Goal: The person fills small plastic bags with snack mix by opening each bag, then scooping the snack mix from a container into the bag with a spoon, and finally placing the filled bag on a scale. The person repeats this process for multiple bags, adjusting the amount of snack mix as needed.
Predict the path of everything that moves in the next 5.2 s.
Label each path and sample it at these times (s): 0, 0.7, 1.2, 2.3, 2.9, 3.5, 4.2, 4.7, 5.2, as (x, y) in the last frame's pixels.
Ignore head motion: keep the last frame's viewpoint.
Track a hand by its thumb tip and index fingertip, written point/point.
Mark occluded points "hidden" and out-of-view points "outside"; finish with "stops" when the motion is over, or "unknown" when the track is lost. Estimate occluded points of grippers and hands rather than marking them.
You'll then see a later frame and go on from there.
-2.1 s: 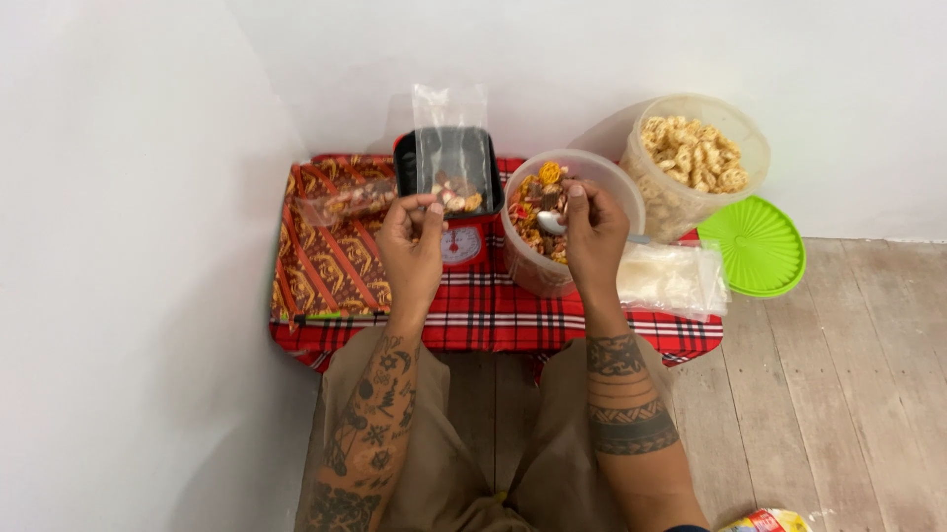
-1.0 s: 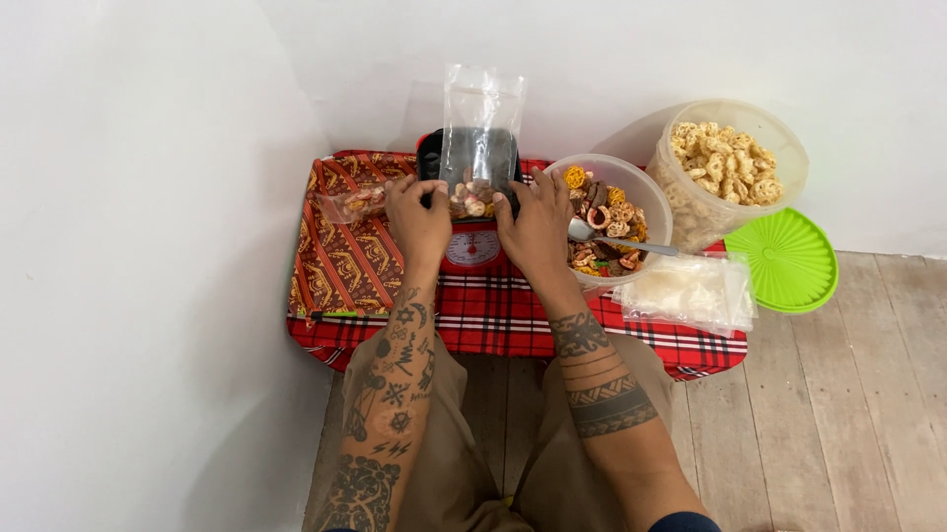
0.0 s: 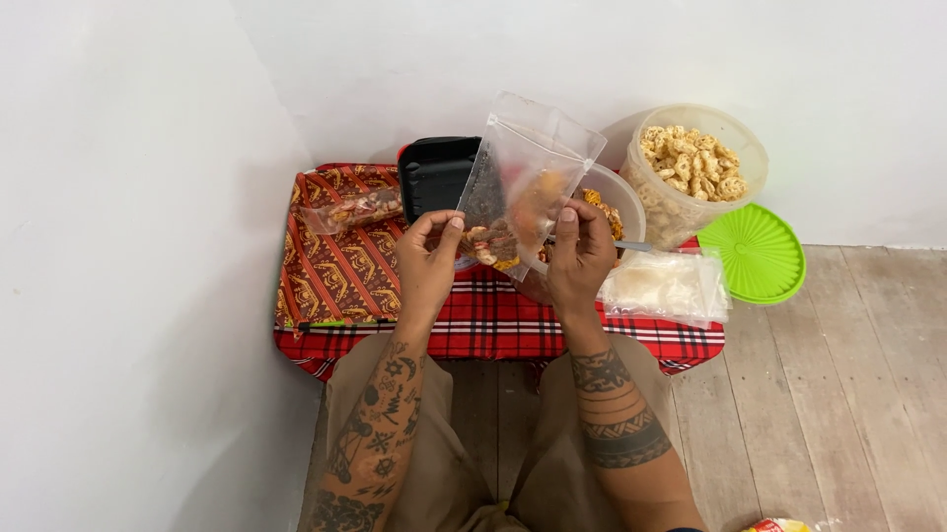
clear zip bag with snack mix: (521, 189) (450, 235) (464, 246) (474, 245) (474, 245) (476, 244) (480, 244) (491, 253) (496, 264)
metal spoon: (621, 244) (621, 244) (621, 244) (588, 238) (579, 223) (588, 225) (583, 228) (610, 213) (606, 208)
left hand: (459, 223)/(463, 216) (508, 240)/(401, 188) (497, 239)/(451, 193) (505, 243)/(471, 197) (504, 244)/(469, 198) (508, 246)/(471, 199) (513, 250)/(474, 202) (520, 270)/(484, 214) (515, 284)/(486, 232)
right hand: (570, 209)/(559, 203) (486, 256)/(487, 260) (519, 229)/(504, 215) (640, 227)/(659, 213) (614, 212)/(626, 196) (613, 215)/(611, 219) (599, 226)/(592, 224) (643, 211)/(635, 202) (646, 201)/(637, 194)

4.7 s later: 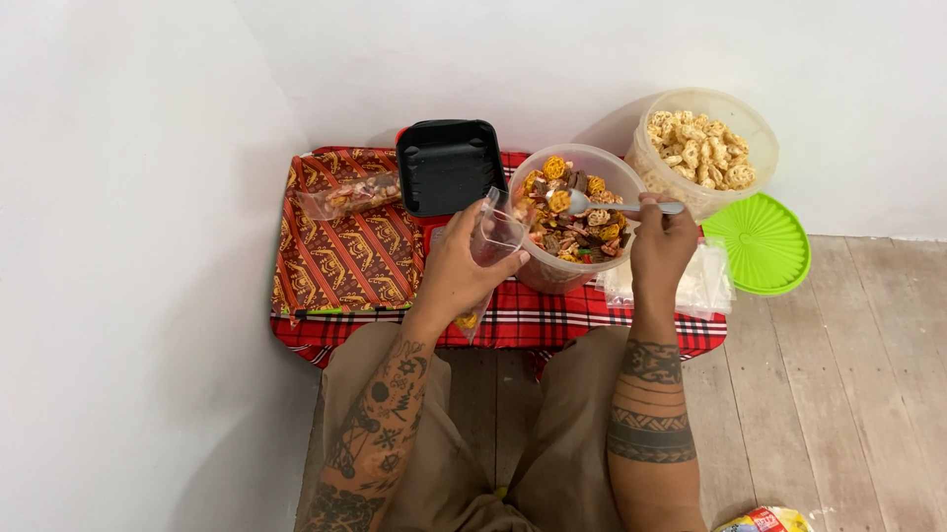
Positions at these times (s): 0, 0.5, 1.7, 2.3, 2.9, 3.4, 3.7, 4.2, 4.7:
metal spoon: (618, 205) (617, 201) (521, 239) (528, 236) (574, 207) (581, 219) (572, 219) (583, 218) (597, 212)
left hand: (522, 262)/(485, 205) (516, 276)/(488, 222) (516, 278)/(494, 216) (516, 283)/(498, 220) (512, 278)/(488, 216) stops
right hand: (649, 204)/(641, 194) (654, 193)/(644, 186) (531, 231)/(525, 224) (541, 228)/(535, 221) (650, 190)/(641, 182) (631, 204)/(630, 199) (598, 214)/(591, 205) (611, 210)/(604, 206) (642, 205)/(629, 201)

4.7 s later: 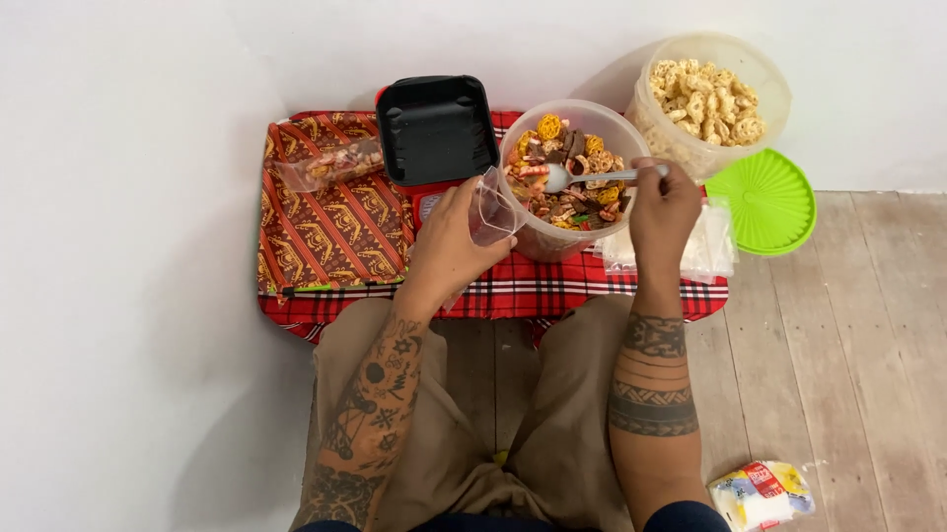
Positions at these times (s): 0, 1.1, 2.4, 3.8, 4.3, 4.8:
clear zip bag with snack mix: (490, 220) (495, 222) (492, 222) (530, 138) (460, 110) (438, 102)
metal spoon: (599, 176) (515, 213) (615, 188) (627, 194) stops
left hand: (510, 249)/(481, 183) (512, 253)/(489, 186) (514, 247)/(485, 183) (484, 195)/(495, 183) (418, 161)/(421, 147) (410, 160)/(403, 139)
right hand: (648, 167)/(633, 163) (526, 205)/(522, 197) (670, 178)/(673, 171) (546, 188)/(546, 163) (493, 141)/(493, 139) (485, 148)/(487, 123)

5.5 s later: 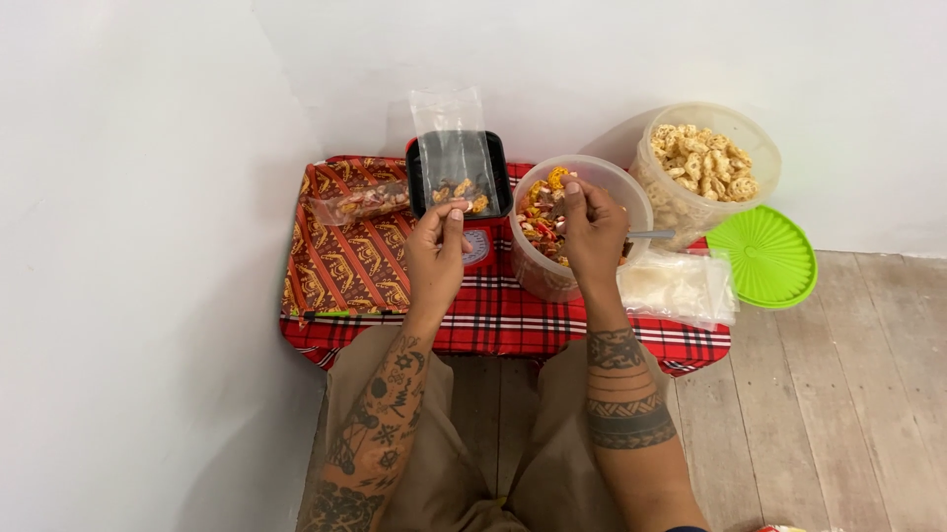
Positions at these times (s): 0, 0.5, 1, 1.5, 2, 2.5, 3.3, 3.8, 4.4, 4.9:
left hand: (453, 210)/(472, 201) (467, 217)/(480, 210) (472, 221)/(483, 213) stops
right hand: (576, 185)/(563, 176) (580, 190)/(568, 182) (576, 194)/(565, 184) (573, 195)/(561, 187) (572, 195)/(560, 187) (571, 196)/(559, 188) (569, 197)/(557, 189) (568, 196)/(557, 188) (565, 198)/(553, 190) (558, 200)/(547, 192)

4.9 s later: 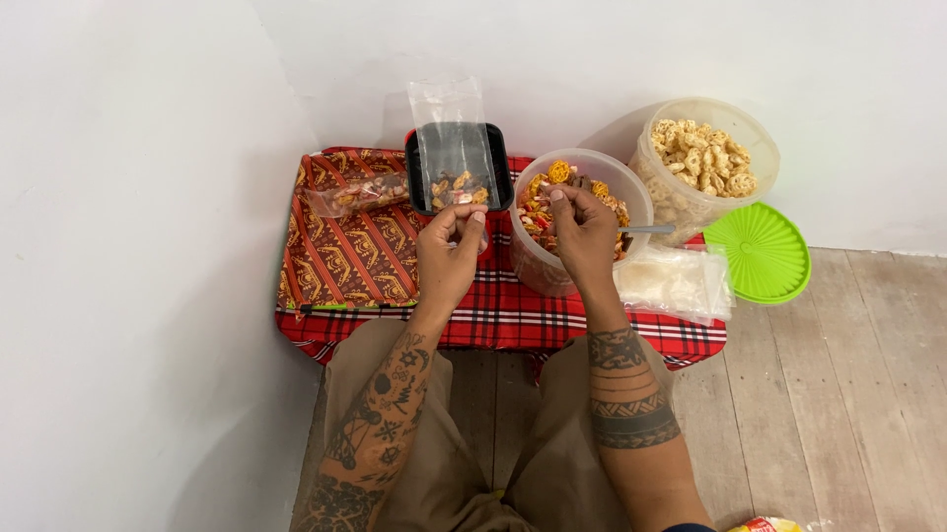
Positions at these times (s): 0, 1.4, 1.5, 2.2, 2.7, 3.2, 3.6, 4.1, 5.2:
clear zip bag with snack mix: (453, 145) (466, 131) (462, 148) (498, 170) (447, 196) (427, 211) (430, 212) (444, 218) (485, 236)
metal spoon: (624, 228) (624, 228) (624, 228) (624, 228) (624, 228) (624, 228) (609, 228) (602, 215) (601, 205)
left hand: (476, 216)/(487, 209) (425, 176)/(430, 169) (432, 182)/(428, 174) (501, 226)/(480, 196) (462, 204)/(400, 177) (475, 205)/(384, 182) (474, 206)/(392, 178) (484, 221)/(416, 178) (520, 250)/(474, 188)
right hand: (558, 195)/(547, 187) (504, 169)/(502, 162) (511, 172)/(505, 167) (545, 196)/(529, 188) (495, 224)/(486, 203) (485, 243)/(473, 227) (639, 209)/(664, 201) (623, 205)/(627, 188) (627, 197)/(617, 199)

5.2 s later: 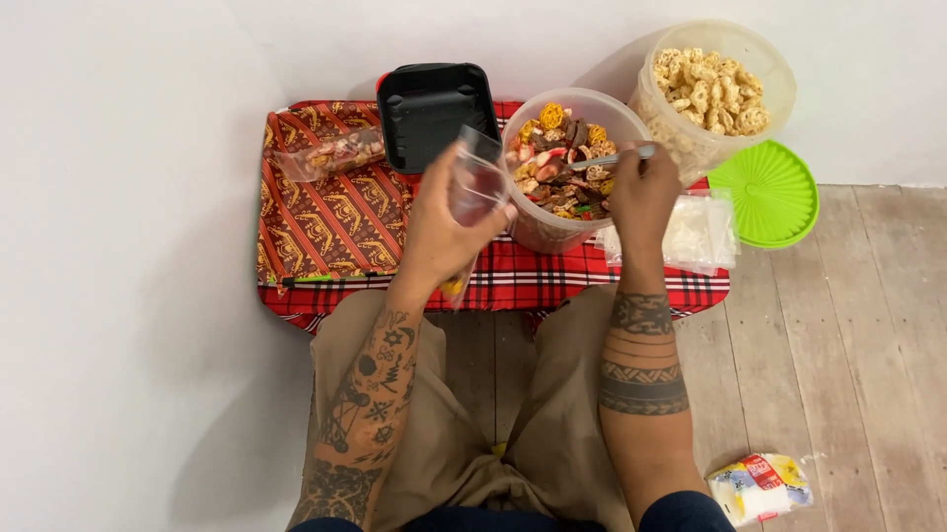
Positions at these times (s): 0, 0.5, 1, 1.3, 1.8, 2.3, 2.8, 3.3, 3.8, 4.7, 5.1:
clear zip bag with snack mix: (476, 199) (502, 213) (496, 210) (496, 208) (497, 212) (497, 210) (497, 212) (493, 208) (491, 209) (475, 200) (429, 181)
metal spoon: (604, 160) (610, 156) (517, 198) (527, 189) (525, 188) (521, 192) (513, 199) (597, 153) (620, 176) (629, 184) (629, 184)
left hand: (515, 213)/(464, 145) (524, 240)/(480, 177) (525, 234)/(478, 174) (524, 238)/(480, 172) (518, 243)/(489, 172) (515, 240)/(487, 172) (515, 241)/(487, 175) (512, 235)/(479, 174) (514, 239)/(479, 175) (518, 198)/(459, 145) (450, 165)/(384, 137)
right hand: (631, 150)/(620, 153) (660, 133)/(643, 133) (526, 177)/(524, 170) (552, 162)/(532, 162) (543, 169)/(536, 163) (535, 183)/(528, 177) (519, 190)/(513, 187) (685, 137)/(674, 126) (674, 157)/(677, 151) (584, 158)/(581, 156) (472, 237)/(474, 201)

